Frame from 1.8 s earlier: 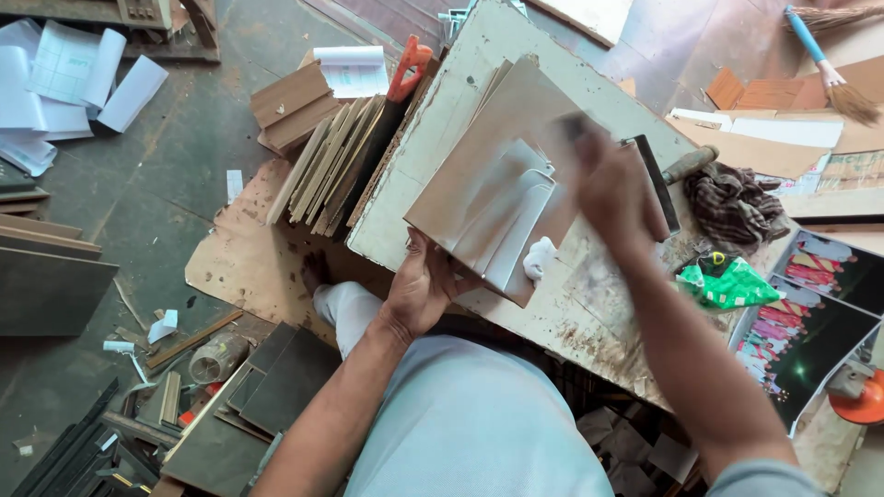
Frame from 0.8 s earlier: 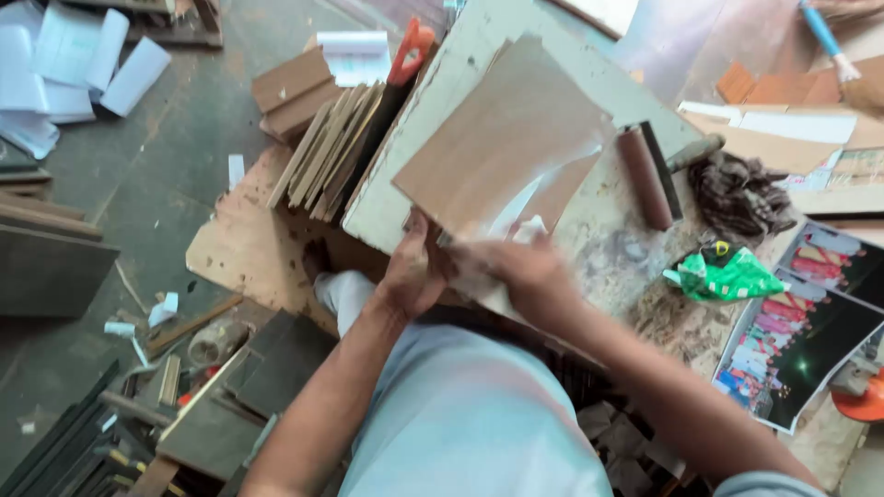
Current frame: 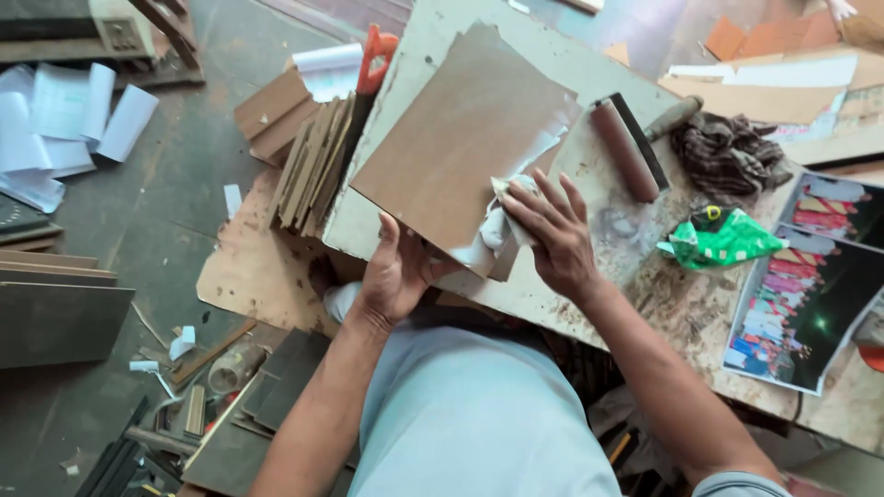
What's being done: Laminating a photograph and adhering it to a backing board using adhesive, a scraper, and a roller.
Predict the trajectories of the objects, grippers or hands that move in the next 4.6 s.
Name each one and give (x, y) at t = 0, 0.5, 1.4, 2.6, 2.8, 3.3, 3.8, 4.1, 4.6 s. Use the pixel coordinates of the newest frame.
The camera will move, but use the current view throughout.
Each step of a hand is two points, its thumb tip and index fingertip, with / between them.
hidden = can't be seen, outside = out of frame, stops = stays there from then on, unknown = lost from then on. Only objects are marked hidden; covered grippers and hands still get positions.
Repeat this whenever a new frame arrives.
brown backing board with dark reverse side: (467, 155) (464, 153) (467, 149) (493, 143) (497, 150) (507, 150) stops
small dark glue scraper: (514, 204) (578, 106) (575, 226) (562, 276) (636, 261) (600, 254) stops
group photograph print: (801, 309) (801, 309) (801, 309) (801, 309) (801, 309) (801, 309) (801, 309) (801, 309) (782, 299)
left hand: (382, 212)/(431, 188) (397, 220)/(433, 194) (392, 214)/(430, 189) (432, 231)/(437, 217) (434, 241)/(449, 245) (369, 199)/(380, 211) (331, 158)/(334, 148) (356, 115)/(361, 104) (477, 177)/(465, 167)
right hand: (530, 216)/(509, 194) (585, 109)/(579, 88) (575, 230)/(563, 206) (591, 270)/(566, 265) (664, 280)/(666, 264) (536, 300)/(552, 273) (596, 335)/(607, 327) (766, 404)/(763, 394) (818, 391)/(818, 392)

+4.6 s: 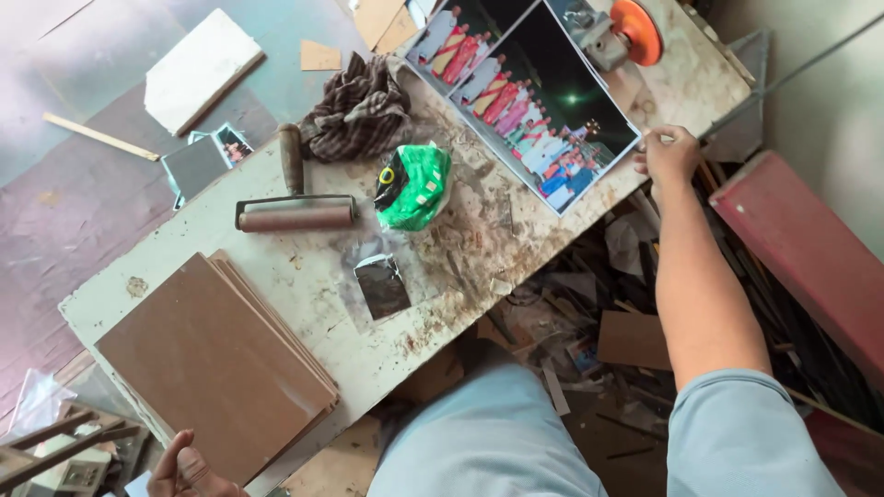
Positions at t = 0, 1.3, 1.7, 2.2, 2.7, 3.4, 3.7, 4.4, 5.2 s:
group photograph print: (546, 108) (146, 428) (199, 424) (220, 371) (217, 367) stops
left hand: (185, 450)/(186, 439) outside (74, 360)/(81, 353) (160, 286)/(155, 285) (172, 279)/(166, 283) stops
right hand: (645, 133)/(648, 132) (242, 486)/(246, 472) (288, 451)/(289, 441) (307, 413)/(314, 402) (305, 407)/(316, 389) (310, 402)/(316, 390) stops

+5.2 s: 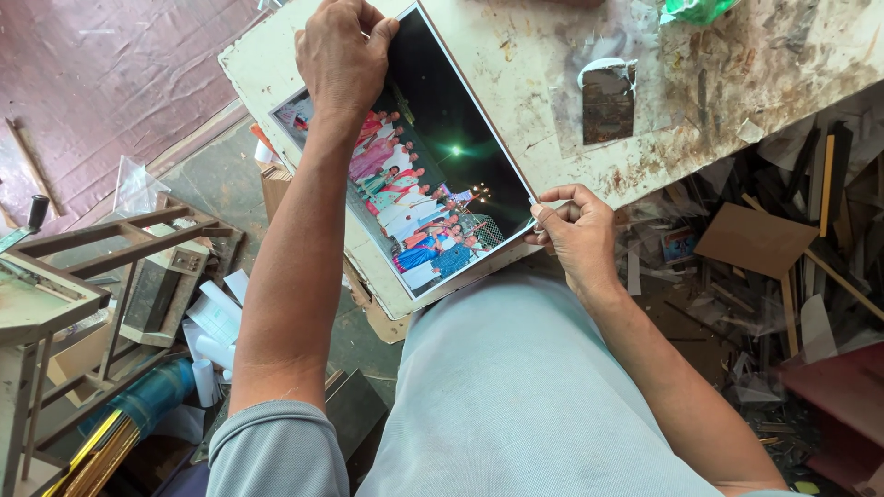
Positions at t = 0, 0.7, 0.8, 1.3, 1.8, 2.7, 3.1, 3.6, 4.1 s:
group photograph print: (412, 155) (413, 154) (412, 154) (412, 154) (418, 158) (417, 164) (413, 158) (410, 172) (429, 170)
left hand: (392, 19)/(381, 30) (392, 20)/(382, 32) (391, 21)/(382, 32) (390, 24)/(380, 30) (384, 23)/(371, 19) (295, 113)/(292, 115) (382, 250)/(366, 237) (410, 268)/(345, 246) (453, 62)/(421, 12)

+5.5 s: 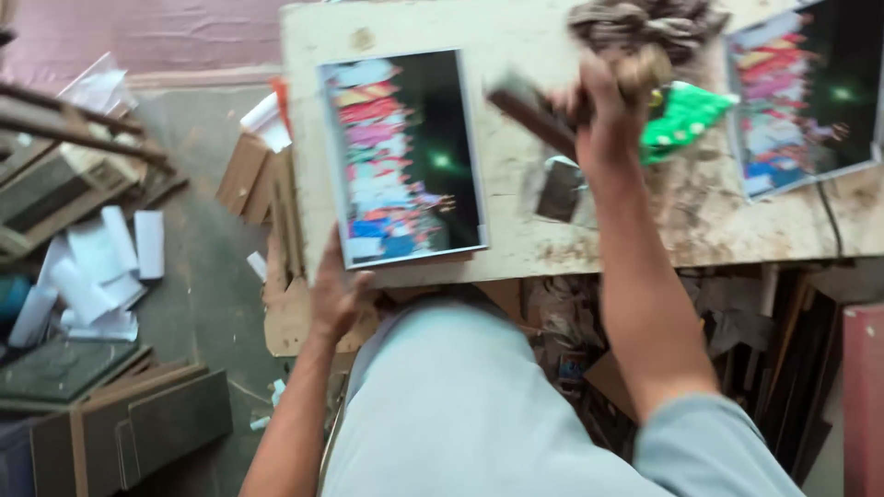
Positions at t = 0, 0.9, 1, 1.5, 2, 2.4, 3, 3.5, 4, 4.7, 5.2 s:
hand roller with wooden handle: (541, 113) (375, 186) (352, 94) (395, 274) (363, 266) (354, 81) (464, 34) (379, 39) (358, 245) (509, 270) (480, 228)
left hand: (370, 275)/(336, 225) (370, 259)/(323, 215) (370, 255)/(324, 210) (385, 297)/(312, 233) (371, 291)/(275, 238) (382, 267)/(290, 224) (386, 270)/(310, 219) (387, 263)/(315, 212) (390, 269)/(317, 221) (373, 291)/(320, 224) (360, 229)/(327, 188)
right hand: (581, 67)/(583, 87) (371, 116)/(375, 111) (365, 73)/(369, 66) (392, 251)/(401, 260) (337, 224)/(346, 232) (356, 26)/(359, 43) outside outside (333, 191)/(345, 204) (478, 209)/(496, 220) (471, 167)/(480, 178)

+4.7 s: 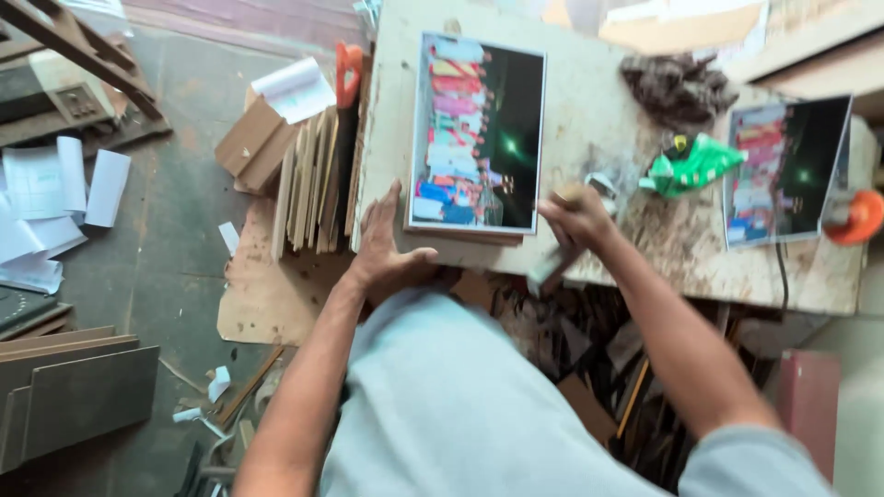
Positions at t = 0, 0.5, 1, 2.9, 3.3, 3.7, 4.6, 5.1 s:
group photograph print: (477, 133) (477, 133) (477, 133) outside outside outside outside outside
hand roller with wooden handle: (557, 260) (555, 208) hidden hidden hidden hidden hidden hidden
left hand: (435, 252)/(394, 178) (445, 187)/(415, 144) (443, 181)/(414, 137) outside outside outside outside outside
right hand: (547, 197)/(558, 210) (567, 151)/(571, 163) unknown

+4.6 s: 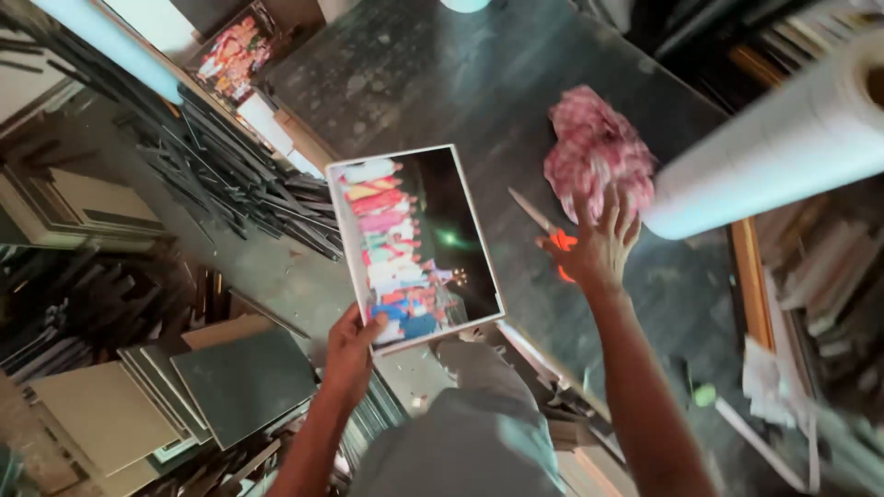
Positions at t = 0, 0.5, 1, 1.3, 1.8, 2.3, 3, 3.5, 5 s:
group photograph print: (414, 248) (436, 131) (386, 93) (337, 60) (302, 35) outside (556, 36) (568, 56) hidden
pink checked cloth: (598, 155) (637, 221) stops
short roll of laminating film: hidden outside outside outside outside (477, 94) (440, 25) (454, 66) (476, 26)
left hand: (382, 313)/(383, 292) (383, 155)/(396, 155) (330, 108)/(345, 113) (284, 88)/(301, 88) (249, 82)/(264, 79) (291, 0)/outside (441, 37)/(452, 35) (418, 71)/(405, 80) (311, 49)/(310, 51)
right hand: (540, 243)/(577, 186) (585, 253)/(609, 223) (492, 73)/(511, 72) outside outside (489, 141)/(501, 118) (527, 102)/(527, 93) (552, 123)/(558, 102) (379, 101)/(397, 75)

